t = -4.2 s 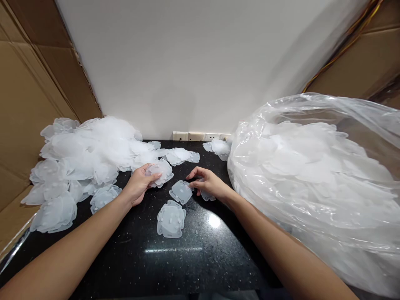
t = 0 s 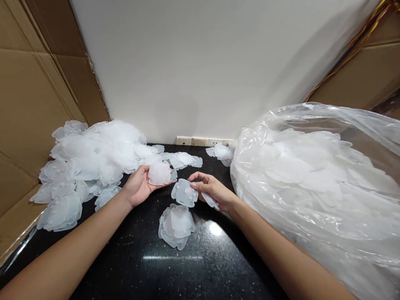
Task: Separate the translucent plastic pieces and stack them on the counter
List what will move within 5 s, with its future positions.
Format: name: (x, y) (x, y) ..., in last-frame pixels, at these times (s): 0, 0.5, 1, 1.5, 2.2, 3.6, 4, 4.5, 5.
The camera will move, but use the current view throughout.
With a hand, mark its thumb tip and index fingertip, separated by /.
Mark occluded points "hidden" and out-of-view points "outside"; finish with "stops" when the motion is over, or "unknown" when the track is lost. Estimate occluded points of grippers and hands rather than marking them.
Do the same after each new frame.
small bunch of translucent plastic pieces: (184, 193) (175, 228) (175, 228) (175, 228) hidden hidden hidden hidden hidden
translucent plastic piece: (210, 200) (202, 205) (205, 204) (207, 203) (204, 207) (209, 203) (206, 210) (203, 203) (203, 204)
small bunch of translucent plastic pieces: (161, 173) (169, 182) (173, 186) (168, 179) (174, 182) (181, 185) (177, 227) stops
translucent plastic piece: hidden hidden hidden (180, 188) (177, 233) (177, 233) hidden hidden hidden
translucent plastic piece: hidden hidden hidden hidden hidden (167, 176) (172, 179) (178, 183) (178, 184)
left hand: (154, 167)/(164, 163) (164, 171)/(172, 167) (167, 174)/(175, 169) (166, 174)/(171, 170) (163, 166)/(176, 171) (163, 183)/(163, 186) (166, 171)/(161, 177) (172, 174)/(168, 179) (171, 174)/(167, 179)
right hand: (190, 186)/(189, 183) (183, 192)/(185, 185) (185, 194)/(179, 179) (186, 182)/(186, 186) (186, 192)/(183, 184) (188, 183)/(191, 184) (184, 191)/(187, 192) (192, 189)/(187, 174) (192, 188)/(187, 178)

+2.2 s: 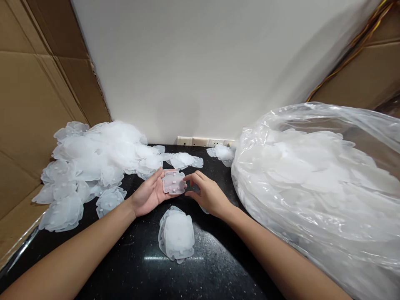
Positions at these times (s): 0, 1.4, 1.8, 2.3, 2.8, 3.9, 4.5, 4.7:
translucent plastic piece: (205, 208) (210, 204) (207, 210) (204, 204) (204, 204) (207, 206) (214, 223) (198, 231)
small bunch of translucent plastic pieces: (174, 182) (181, 186) (178, 227) (178, 227) (178, 227) (178, 227) hidden hidden
translucent plastic piece: hidden (168, 176) (172, 180) (179, 184) (179, 184) (182, 178) (179, 222) (178, 218)
left hand: (164, 167)/(177, 171) (164, 184)/(164, 186) (167, 171)/(162, 177) (173, 174)/(168, 180) (172, 174)/(168, 179) (167, 172)/(167, 175) (153, 175)/(156, 164) (153, 175)/(155, 167)
right hand: (187, 193)/(184, 184) (189, 183)/(192, 184) (184, 192)/(187, 193) (193, 189)/(188, 175) (192, 189)/(188, 179) (189, 182)/(193, 184) (180, 210)/(183, 211) (173, 220)/(176, 215)

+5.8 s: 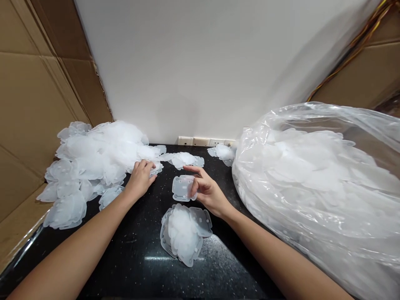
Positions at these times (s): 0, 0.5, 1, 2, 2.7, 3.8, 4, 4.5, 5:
translucent plastic piece: (184, 188) (185, 191) (185, 193) (186, 189) (188, 182) (202, 190) (203, 191) (211, 196) (214, 193)
thick bunch of translucent plastic pieces: (154, 167) (153, 168) (154, 177) (158, 179) (157, 168) (173, 178) (173, 178) (169, 180) (168, 180)
translucent plastic piece: hidden hidden hidden hidden hidden hidden hidden (191, 173) (212, 183)
left hand: (154, 174)/(156, 170) (148, 177)/(157, 166) (154, 176)/(159, 171) (157, 188)/(169, 178) (155, 170)/(157, 154) (172, 179)/(170, 159) (173, 179)/(170, 159) (168, 172)/(173, 163) (160, 165)/(175, 165)
right hand: (186, 194)/(194, 199) (186, 196)/(196, 203) (187, 194)/(198, 203) (190, 188)/(199, 199) (196, 174)/(188, 173) (191, 188)/(187, 174) (191, 187)/(186, 179) (197, 173)/(197, 174) (205, 167)/(211, 179)

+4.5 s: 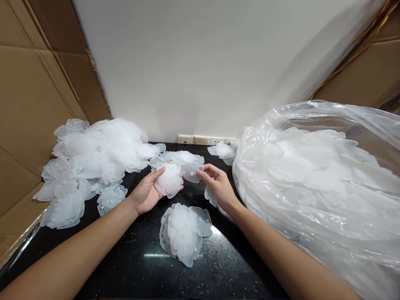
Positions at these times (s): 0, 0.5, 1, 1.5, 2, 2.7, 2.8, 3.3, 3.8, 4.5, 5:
thick bunch of translucent plastic pieces: (169, 180) (168, 180) (170, 179) (166, 172) (164, 170) (162, 169) (163, 170) (170, 176) (170, 172) (166, 172) (174, 178)
translucent plastic piece: (191, 172) (212, 183) hidden hidden hidden hidden hidden hidden hidden hidden hidden
translucent plastic piece: hidden hidden (175, 189) (178, 184) (180, 184) (182, 197) (182, 214) (183, 228) (183, 228) (183, 228) hidden
translucent plastic piece: hidden hidden hidden hidden hidden hidden hidden hidden (182, 178) (185, 180) (198, 198)
left hand: (167, 171)/(172, 162) (159, 164)/(174, 163) (163, 165)/(175, 162) (169, 179)/(166, 154) (165, 180)/(164, 153) (158, 166)/(163, 156) (156, 163)/(165, 157) (172, 178)/(171, 160) (162, 166)/(167, 157) (159, 163)/(168, 158) (169, 177)/(173, 161)
right hand: (197, 172)/(197, 173) (206, 166)/(211, 178) (184, 190)/(180, 192) (192, 183)/(188, 190) (194, 182)/(192, 190) (191, 190)/(192, 190) (186, 202)/(188, 201) (181, 190)/(188, 191) (188, 182)/(190, 179) (192, 178)/(195, 179) (187, 181)/(191, 182)

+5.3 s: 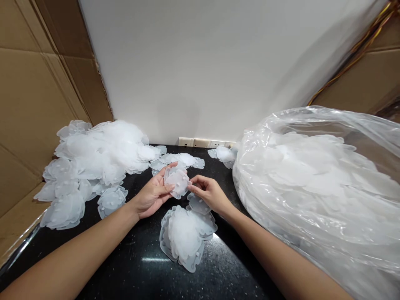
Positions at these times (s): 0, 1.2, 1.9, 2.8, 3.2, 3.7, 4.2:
thick bunch of translucent plastic pieces: (176, 182) (162, 171) (166, 173) (178, 183) (189, 218) (189, 225) hidden
translucent plastic piece: (199, 203) (206, 202) (202, 218) hidden hidden hidden hidden
translucent plastic piece: hidden (188, 183) (191, 212) (190, 219) hidden hidden hidden
translucent plastic piece: hidden hidden hidden (159, 167) (161, 172) (167, 172) (192, 185)
left hand: (176, 183)/(177, 163) (152, 162)/(165, 160) (154, 162)/(169, 161) (164, 165)/(182, 170) (166, 178)/(164, 172) (165, 175)/(166, 177) (178, 181)/(182, 175)
right hand: (187, 185)/(190, 187) (195, 179)/(193, 174) (189, 191)/(188, 198) (190, 186)/(188, 188) (189, 221)/(190, 214) (187, 184)/(189, 182) (193, 182)/(192, 173)

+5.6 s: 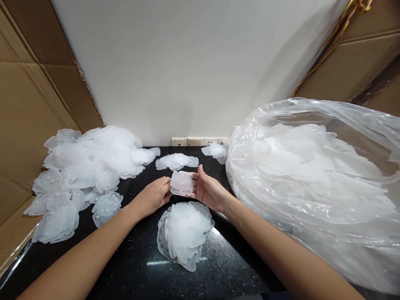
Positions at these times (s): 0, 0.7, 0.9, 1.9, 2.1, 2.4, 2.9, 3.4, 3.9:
translucent plastic piece: (182, 183) (182, 185) (182, 185) (178, 184) (178, 183) (178, 183) (181, 179) (185, 214) (183, 224)
left hand: (171, 192)/(176, 191) (170, 193)/(174, 193) (171, 194)/(173, 194) (171, 178)/(164, 183) (170, 178)/(164, 183) (170, 179)/(163, 184) (165, 172)/(163, 182) (162, 171)/(161, 180) (159, 173)/(158, 180)
right hand: (197, 165)/(179, 174) (198, 165)/(178, 174) (198, 164)/(178, 174) (190, 185)/(185, 169) (189, 184)/(185, 169) (189, 184)/(185, 172) (188, 175)/(189, 176) (183, 191)/(179, 194) (168, 157)/(174, 151)

